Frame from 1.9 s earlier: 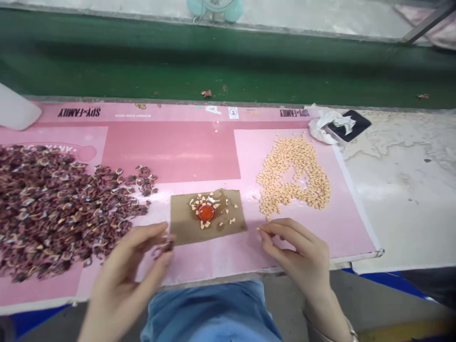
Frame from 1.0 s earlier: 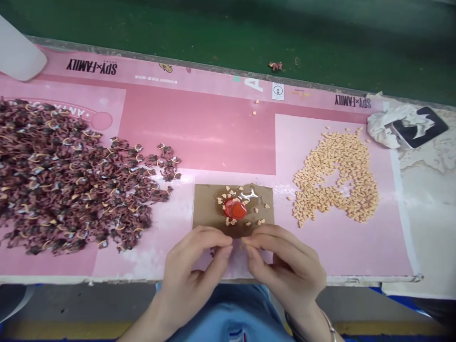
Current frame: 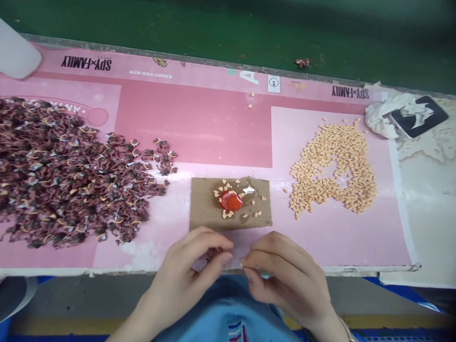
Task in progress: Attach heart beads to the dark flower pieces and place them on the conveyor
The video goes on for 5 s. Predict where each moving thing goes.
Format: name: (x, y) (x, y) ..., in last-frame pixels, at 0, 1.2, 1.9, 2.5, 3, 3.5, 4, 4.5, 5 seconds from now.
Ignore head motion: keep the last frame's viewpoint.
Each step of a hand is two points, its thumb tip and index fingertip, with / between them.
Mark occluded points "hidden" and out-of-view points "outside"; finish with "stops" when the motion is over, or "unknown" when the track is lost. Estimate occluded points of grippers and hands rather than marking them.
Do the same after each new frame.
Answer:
dark flower piece: (214, 254) (212, 257) (197, 239) (202, 234) (213, 241) (224, 232) (188, 15) outside outside
cream heart bead: (242, 265) (226, 251) (243, 201) (246, 222) (221, 245) (228, 230) hidden hidden hidden
left hand: (221, 249)/(231, 257) (219, 253)/(221, 271) (210, 238)/(216, 232) (206, 238)/(201, 216) (218, 245)/(210, 226) (225, 240)/(217, 238) (183, 40)/(187, 35) (193, 110)/(178, 112) (162, 158)/(164, 148)
right hand: (245, 255)/(241, 265) (237, 250)/(225, 253) (253, 200)/(245, 207) (253, 214)/(246, 225) (233, 239)/(223, 244) (237, 252)/(222, 233) (319, 229)/(311, 208) (342, 222)/(334, 214) (322, 210)/(312, 212)

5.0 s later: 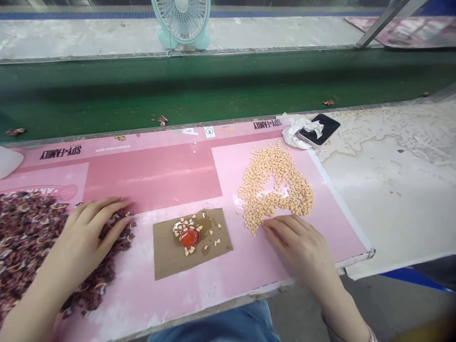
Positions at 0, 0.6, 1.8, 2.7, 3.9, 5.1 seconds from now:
cream heart bead: hidden (212, 299) (189, 287) (205, 252) (194, 238) (172, 268)
left hand: (124, 216)/(129, 205) (199, 285)/(198, 311) (182, 283)/(188, 296) (109, 163)/(115, 157) unknown
right hand: (268, 225)/(266, 228) (218, 286)/(216, 299) (196, 282)/(191, 291) (213, 249)/(206, 261) (203, 236)/(197, 243) (179, 281)/(171, 272)

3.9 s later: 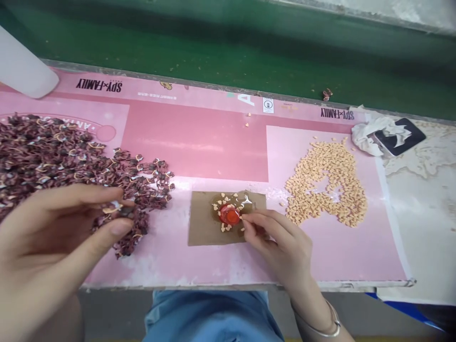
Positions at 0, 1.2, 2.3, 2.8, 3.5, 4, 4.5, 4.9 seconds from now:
cream heart bead: (241, 217) (224, 241) hidden hidden hidden hidden hidden hidden
dark flower piece: hidden (217, 247) (325, 93) stops
dark flower piece: hidden hidden hidden hidden hidden (223, 278) (219, 276) (216, 249)
cream heart bead: hidden hidden hidden hidden (301, 230) (278, 250) (243, 280) (243, 222)
right hand: (252, 217)/(244, 222) (234, 257)/(224, 245) unknown

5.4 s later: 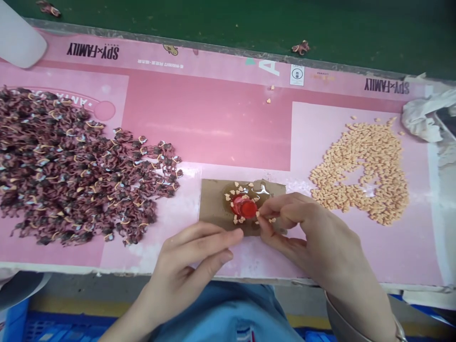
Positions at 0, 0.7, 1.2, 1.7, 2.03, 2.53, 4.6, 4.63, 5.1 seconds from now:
cream heart bead: (258, 215) (247, 265) (228, 274) hidden hidden hidden hidden hidden hidden
left hand: (227, 251)/(247, 231) (226, 241)/(229, 250) (226, 239)/(222, 263) (222, 227)/(221, 245) (239, 251)/(231, 252) (293, 269)/(276, 256) unknown
right hand: (269, 216)/(279, 237) (257, 258)/(298, 317) (234, 278)/(227, 284) (258, 270)/(226, 271) (243, 272)/(264, 275) (284, 272)/(284, 266) (363, 216)/(361, 224) (365, 219)/(366, 226) (271, 299)/(298, 330)

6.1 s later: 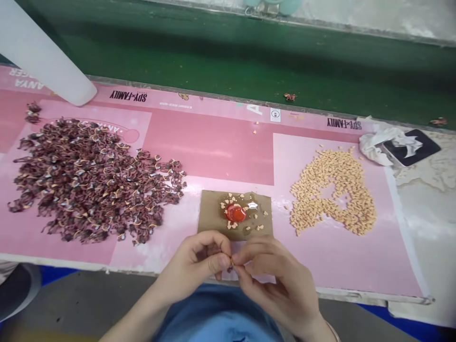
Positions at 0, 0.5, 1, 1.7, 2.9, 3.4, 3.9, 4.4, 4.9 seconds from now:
dark flower piece: (216, 253) (220, 250) (212, 232) (208, 225) (218, 252) (213, 241) (221, 227) (217, 79) (258, 81)
cream heart bead: (232, 262) (231, 253) (247, 218) (244, 215) (216, 253) (210, 240) (226, 232) hidden hidden
left hand: (240, 257)/(222, 263) (234, 238)/(221, 251) (212, 233)/(219, 226) (207, 233)/(207, 211) (207, 254)/(214, 236) (206, 240)/(207, 229) (223, 233)/(211, 224) (205, 106)/(203, 96) (190, 88)/(189, 86)
right hand: (241, 259)/(244, 277) (239, 248)/(251, 270) (258, 220)/(255, 224) (254, 217)/(248, 227) (226, 248)/(218, 274) (234, 265)/(210, 262) (243, 259)/(226, 258) (332, 229)/(337, 227) (339, 232)/(333, 224)

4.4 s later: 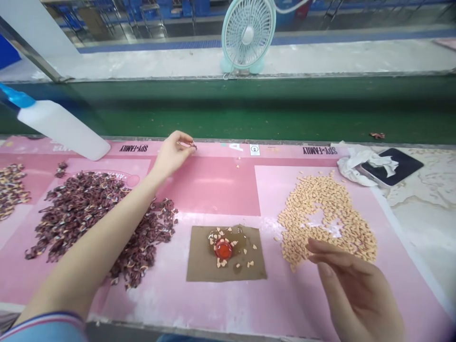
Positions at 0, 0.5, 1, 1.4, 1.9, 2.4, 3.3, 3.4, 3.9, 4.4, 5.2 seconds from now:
dark flower piece: (190, 145) (221, 143) stops
cream heart bead: hidden hidden hidden hidden (225, 294) (219, 291) (232, 253) (233, 253) (234, 252) (216, 283) (208, 271)
dark flower piece: hidden hidden hidden hidden hidden hidden hidden hidden (171, 248) (207, 285) (202, 278)
left hand: (194, 152)/(192, 144) (183, 138)/(183, 136) (185, 182)/(183, 180) (179, 246)/(189, 235) (223, 292)/(226, 308) (211, 286)/(219, 295) (174, 233)/(180, 229) (173, 234)/(180, 233) (170, 251)/(171, 249) (194, 294)/(192, 308) (198, 283)/(192, 285)
right hand: (317, 265)/(322, 263) (335, 267)/(330, 258) (322, 261)/(316, 255) (315, 254)/(313, 256) (236, 294)/(225, 296) (231, 283)/(220, 293) (239, 252)/(235, 259) (239, 252)/(235, 259) (241, 252)/(236, 260) (227, 277)/(217, 293) (223, 294)/(205, 272)

